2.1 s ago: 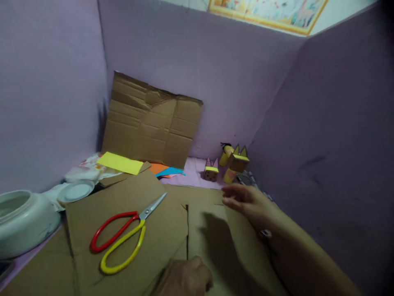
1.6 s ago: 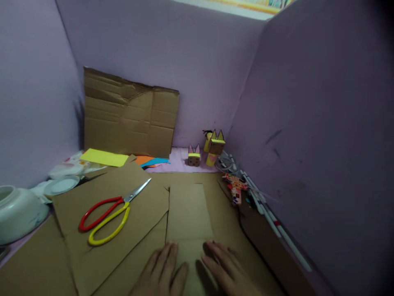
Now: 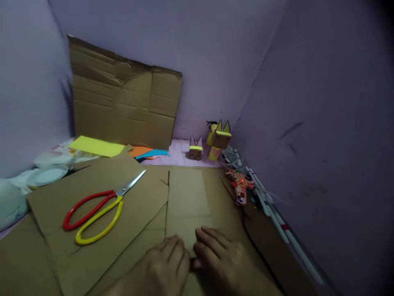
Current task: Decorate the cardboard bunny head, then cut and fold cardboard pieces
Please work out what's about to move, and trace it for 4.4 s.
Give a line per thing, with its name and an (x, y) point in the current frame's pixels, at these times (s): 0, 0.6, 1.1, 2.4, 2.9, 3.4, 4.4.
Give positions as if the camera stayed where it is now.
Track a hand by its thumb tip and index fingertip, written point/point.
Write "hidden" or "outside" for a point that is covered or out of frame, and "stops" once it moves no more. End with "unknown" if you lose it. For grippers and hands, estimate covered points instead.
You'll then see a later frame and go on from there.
rectangular cardboard strip: (188, 215) (189, 209) (190, 219) (189, 221) (192, 218) (193, 210) (198, 212)
left hand: (180, 266)/(188, 253) (172, 256)/(190, 254) (178, 261)/(193, 254) (162, 272)/(172, 266) (183, 257)/(187, 253) (173, 230)/(183, 232) (178, 222)/(183, 222)
right hand: (195, 266)/(194, 247) (201, 243)/(197, 249) (209, 251)/(199, 250) (212, 265)/(199, 249) (218, 251)/(202, 245) (210, 222)/(207, 232) (209, 219)/(205, 220)

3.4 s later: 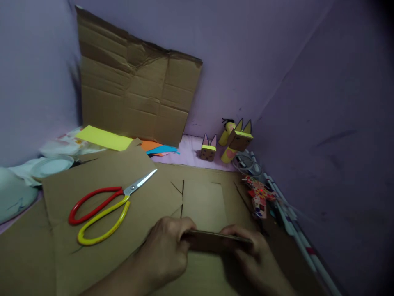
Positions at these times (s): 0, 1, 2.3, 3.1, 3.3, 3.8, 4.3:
rectangular cardboard strip: (206, 220) (211, 223) (210, 237) (204, 278) (210, 239) (200, 291) (204, 292)
left hand: (183, 241)/(194, 245) (189, 232)/(194, 232) (194, 256)/(196, 257) (183, 268)/(186, 265) (184, 243)/(188, 250) (178, 287)/(188, 287) unknown
right hand: (226, 238)/(221, 248) (224, 233)/(219, 233) (226, 258)/(219, 262) (224, 281)/(208, 277) (224, 253)/(217, 256) outside/(207, 295) (223, 285)/(208, 270)

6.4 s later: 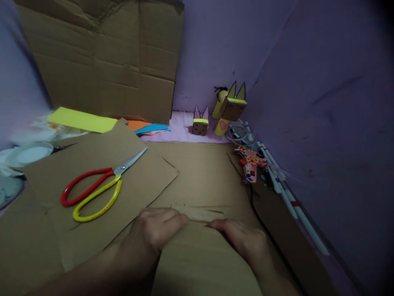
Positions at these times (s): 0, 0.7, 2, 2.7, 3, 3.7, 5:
rectangular cardboard strip: (200, 253) (196, 253) (228, 228) (194, 241) (195, 226) (199, 231) (199, 225)
left hand: (183, 233)/(189, 229) (180, 237)/(188, 231) (179, 215)/(185, 217) outside/(183, 268) (155, 278)/(177, 260) (151, 283)/(182, 276) (179, 267)/(190, 244)
right hand: (224, 227)/(206, 229) (220, 241)/(208, 243) unknown

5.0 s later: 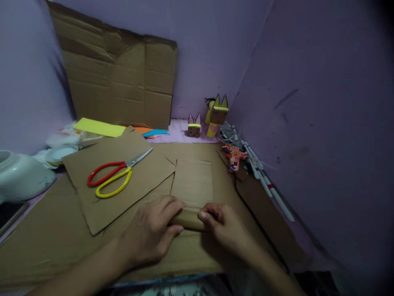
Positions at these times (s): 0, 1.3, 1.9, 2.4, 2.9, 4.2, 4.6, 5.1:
rectangular cardboard strip: (192, 197) (190, 188) (192, 187) (193, 192) (196, 198) (196, 218) (186, 219) (187, 216)
left hand: (177, 222)/(184, 207) (179, 207)/(185, 200) (182, 213)/(188, 202) (174, 205)/(183, 196) (173, 213)/(190, 204) (171, 196)/(196, 179) (177, 199)/(198, 185) (182, 199)/(200, 189)
right hand: (200, 213)/(202, 224) (202, 185)/(202, 195) (201, 205)/(203, 196) (193, 214)/(200, 210) (211, 182)/(212, 181) (224, 215)/(214, 213) (212, 236)/(199, 235) (202, 217)/(208, 215)

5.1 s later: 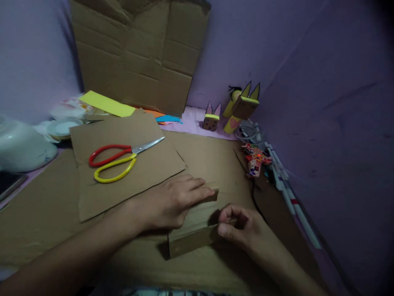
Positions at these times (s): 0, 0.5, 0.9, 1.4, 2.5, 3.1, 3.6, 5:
rectangular cardboard strip: (196, 224) (201, 231) (202, 228) (210, 200) (197, 209) (188, 200) (201, 187) (184, 182)
left hand: (192, 202)/(216, 194) (191, 203)/(217, 197) (193, 212)/(217, 199) (210, 240)/(214, 209) (174, 225)/(197, 212) (176, 214)/(188, 188) (169, 197)/(165, 160) (186, 198)/(189, 168)
right hand: (215, 228)/(221, 225) (219, 220)/(227, 237) (216, 211)/(221, 202) (220, 205)/(221, 204) (197, 238)/(199, 180) (190, 222)/(195, 185) (191, 202)/(203, 174) unknown

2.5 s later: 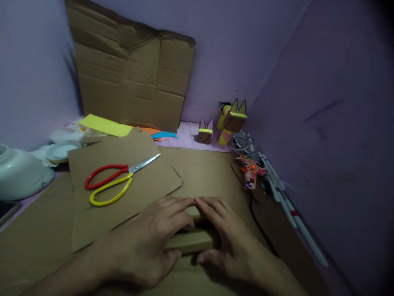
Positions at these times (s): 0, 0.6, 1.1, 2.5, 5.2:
rectangular cardboard strip: (193, 230) (184, 221) (196, 207) (178, 203) (189, 211)
left hand: (170, 250)/(193, 234) (172, 238)/(183, 208) (163, 221)/(160, 181) (180, 221)/(183, 187) (179, 233)/(169, 198)
right hand: (195, 263)/(194, 199) (187, 245)/(190, 205) (186, 223)/(197, 192) unknown

